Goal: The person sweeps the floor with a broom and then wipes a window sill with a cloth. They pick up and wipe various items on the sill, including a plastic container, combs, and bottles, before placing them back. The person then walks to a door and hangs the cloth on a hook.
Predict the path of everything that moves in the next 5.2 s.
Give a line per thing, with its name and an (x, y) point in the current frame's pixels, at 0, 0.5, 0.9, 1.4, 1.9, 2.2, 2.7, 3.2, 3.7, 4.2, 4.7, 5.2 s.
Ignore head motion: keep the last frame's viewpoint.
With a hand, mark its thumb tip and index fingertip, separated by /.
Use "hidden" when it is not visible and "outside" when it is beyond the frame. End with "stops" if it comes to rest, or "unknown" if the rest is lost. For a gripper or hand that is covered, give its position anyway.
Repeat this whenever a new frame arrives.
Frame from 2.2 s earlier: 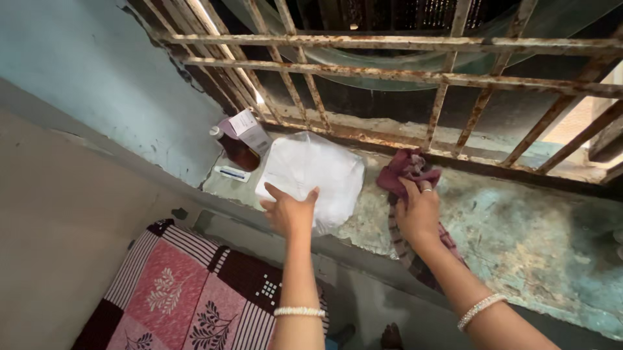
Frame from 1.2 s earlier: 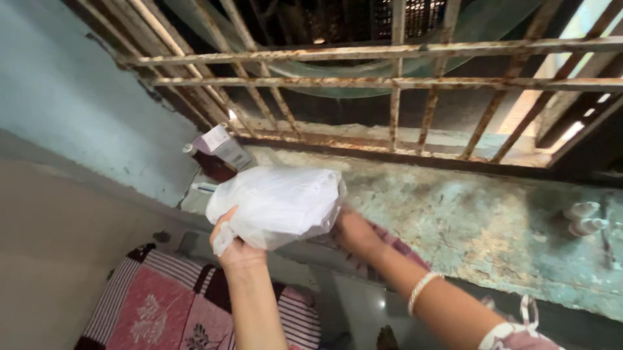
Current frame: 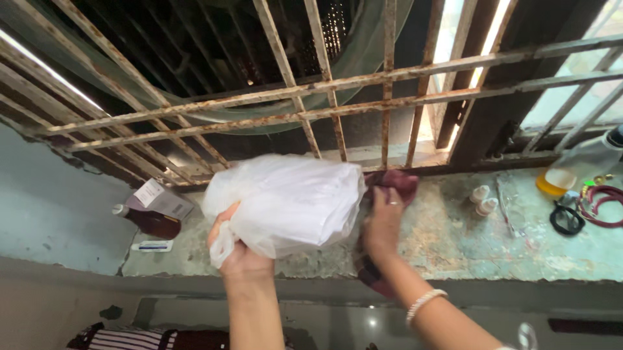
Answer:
maroon checked cloth: (392, 188) (266, 244) (275, 255) (268, 258) (294, 226) (282, 208) (241, 229) (228, 275) (205, 231) (216, 227) (197, 259) (240, 250)
white plastic bag with contents: (286, 204) (349, 209) (378, 215) (386, 209) stops
small white and blue tube: (153, 246) (153, 246) (153, 246) (153, 246) (153, 246) (153, 246) (153, 246) (153, 246) (153, 246) (160, 246) (155, 248) (135, 253)
left hand: (235, 206)/(247, 186) (306, 204)/(315, 190) (345, 228)/(340, 221) (314, 249)/(293, 237) (258, 267)/(243, 257) (225, 255)/(218, 247) (198, 251)/(194, 243) (190, 245)/(188, 241) (181, 251)/(165, 246) (162, 246)/(136, 240) (165, 255)/(147, 242) (145, 202)/(117, 184)
right hand: (377, 208)/(378, 188) (301, 269)/(289, 251) (314, 274)/(290, 267) (305, 262)/(292, 246) (304, 218)/(296, 200) (278, 231)/(274, 207) (254, 220)/(242, 205) (222, 258)/(190, 259) (219, 228)/(197, 222) (229, 212)/(214, 202) (219, 262)/(198, 264) (249, 225)/(234, 215)

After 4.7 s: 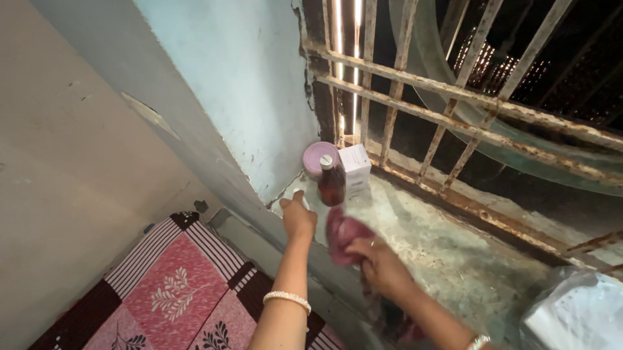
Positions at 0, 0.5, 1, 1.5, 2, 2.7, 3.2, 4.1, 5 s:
maroon checked cloth: (350, 243) (399, 264) (406, 249) (388, 286) (381, 259) (363, 264) (362, 266) (347, 229) (323, 184)
small white and blue tube: (304, 199) (306, 203) (306, 203) (306, 203) (306, 203) (306, 203) (302, 198) (296, 189) (278, 197)
small white carton: (355, 168) (355, 168) (389, 173) (443, 216) stops
brown bottle with white cap: (331, 183) (331, 183) (331, 183) (331, 183) (344, 187) (440, 254) stops
round container with pink lid: (318, 158) (318, 158) (318, 158) (318, 158) (318, 158) (318, 158) (330, 164) (396, 217) (396, 217)
left hand: (308, 211)/(299, 189) (362, 169)/(353, 139) (379, 178)/(377, 159) (438, 216)/(409, 158) (354, 177)/(339, 169) (347, 184)/(349, 180) (320, 166)/(319, 166) (298, 205)/(287, 191) (285, 214)/(278, 199)
right hand: (371, 262)/(351, 249) (423, 246)/(411, 225) (423, 273)/(412, 248) (401, 276)/(388, 255) (413, 276)/(398, 255) (390, 277)/(375, 258) (391, 275)/(374, 255) (372, 223)/(361, 200) (304, 191)/(309, 166)

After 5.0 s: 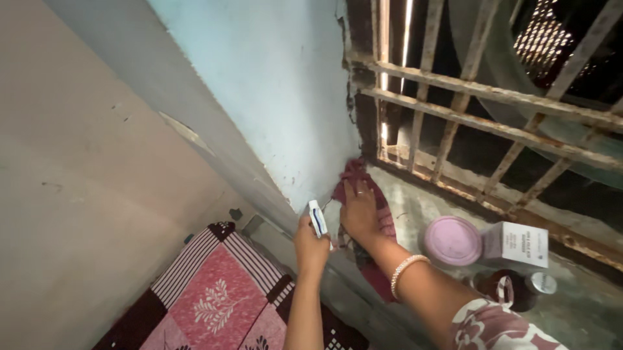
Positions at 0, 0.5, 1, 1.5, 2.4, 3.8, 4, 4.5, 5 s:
maroon checked cloth: (362, 199) (359, 243) (360, 245) (391, 231) outside (430, 295) (421, 274) (421, 277) (436, 287)
small white and blue tube: (317, 220) (316, 228) (334, 258) (322, 240) (415, 269) (331, 217) stops
small white carton: (517, 244) (517, 244) (517, 244) (517, 244) (517, 244) (517, 244) (517, 244) (517, 244) (480, 223)
round container with pink lid: (452, 241) (452, 241) (452, 241) (452, 241) (452, 241) (457, 238) (399, 186) (364, 179) (364, 179)
left hand: (324, 234)/(316, 218) (323, 243)/(315, 226) (340, 259)/(339, 258) (323, 251)/(319, 250) (411, 264)/(411, 269) (464, 258)/(448, 204) (411, 197)/(390, 166) (435, 204)/(414, 163) (479, 232)/(475, 190)
right hand: (343, 208)/(346, 180) (351, 247)/(330, 235) (359, 249)/(339, 234) (393, 202)/(397, 177) (449, 329)/(423, 322) (446, 295)/(437, 268) (444, 285)/(437, 256) (443, 294)/(437, 260) (459, 307)/(452, 272)

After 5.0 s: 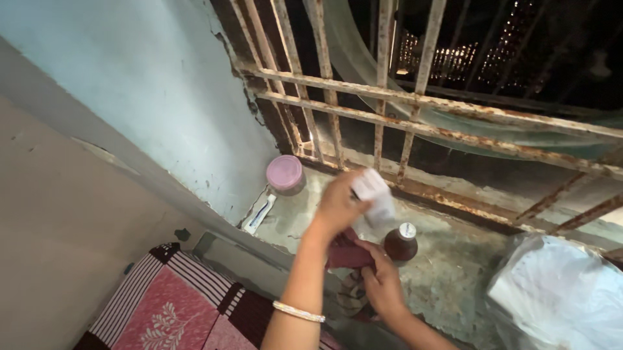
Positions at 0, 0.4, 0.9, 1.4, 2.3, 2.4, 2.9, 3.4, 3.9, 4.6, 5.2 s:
maroon checked cloth: (349, 258) (347, 264) (331, 252) (354, 263) (292, 269) (294, 251) outside outside outside outside outside
white plastic bag with contents: (559, 296) (559, 296) (559, 296) (559, 296) (559, 296) (559, 296) (559, 296) (559, 296) (542, 288) (440, 255) (405, 247)
small white carton: (374, 196) (321, 166) stops
brown bottle with white cap: (401, 243) (401, 243) (401, 239) (310, 198) stops
left hand: (371, 203)/(364, 168) (332, 172)/(301, 148) (412, 243)/(401, 225) (319, 188)/(300, 181) (282, 273)/(263, 262) (285, 276)/(263, 266) (344, 327)/(332, 299) outside outside (437, 312)/(420, 292) (402, 291)/(389, 270)
right hand: (368, 271)/(359, 242) (367, 277)/(358, 246) (366, 276)/(363, 270) (376, 274)/(368, 245) (312, 258)/(289, 248) (313, 249)/(293, 236) (380, 313)/(352, 298) outside outside (451, 316)/(443, 294) (438, 277)/(437, 256)

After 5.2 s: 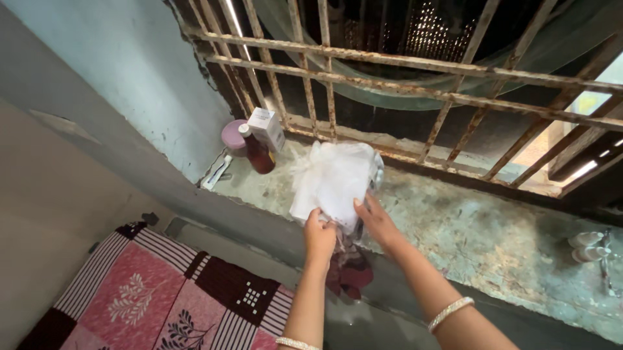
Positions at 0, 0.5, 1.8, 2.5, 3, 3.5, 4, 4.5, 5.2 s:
maroon checked cloth: (349, 269) (351, 261) outside outside outside outside outside outside outside
left hand: (335, 222)/(326, 208) (357, 238)/(348, 224) outside outside outside outside outside outside unknown
right hand: (359, 203)/(362, 192) (352, 280)/(353, 264) outside outside outside outside outside outside unknown

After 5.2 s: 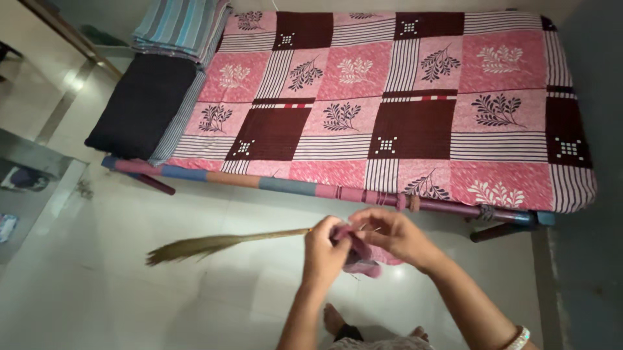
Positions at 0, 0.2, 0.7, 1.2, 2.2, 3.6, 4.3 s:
maroon checked cloth: (364, 252) (330, 243) (183, 252) (105, 239) outside outside outside
left hand: (349, 236)/(345, 227) (312, 222)/(310, 216) (144, 252)/(139, 249) (59, 251)/(55, 249) outside outside outside
right hand: (359, 241)/(351, 225) (327, 247)/(322, 206) (207, 248)/(203, 242) (131, 224)/(123, 225) outside outside outside

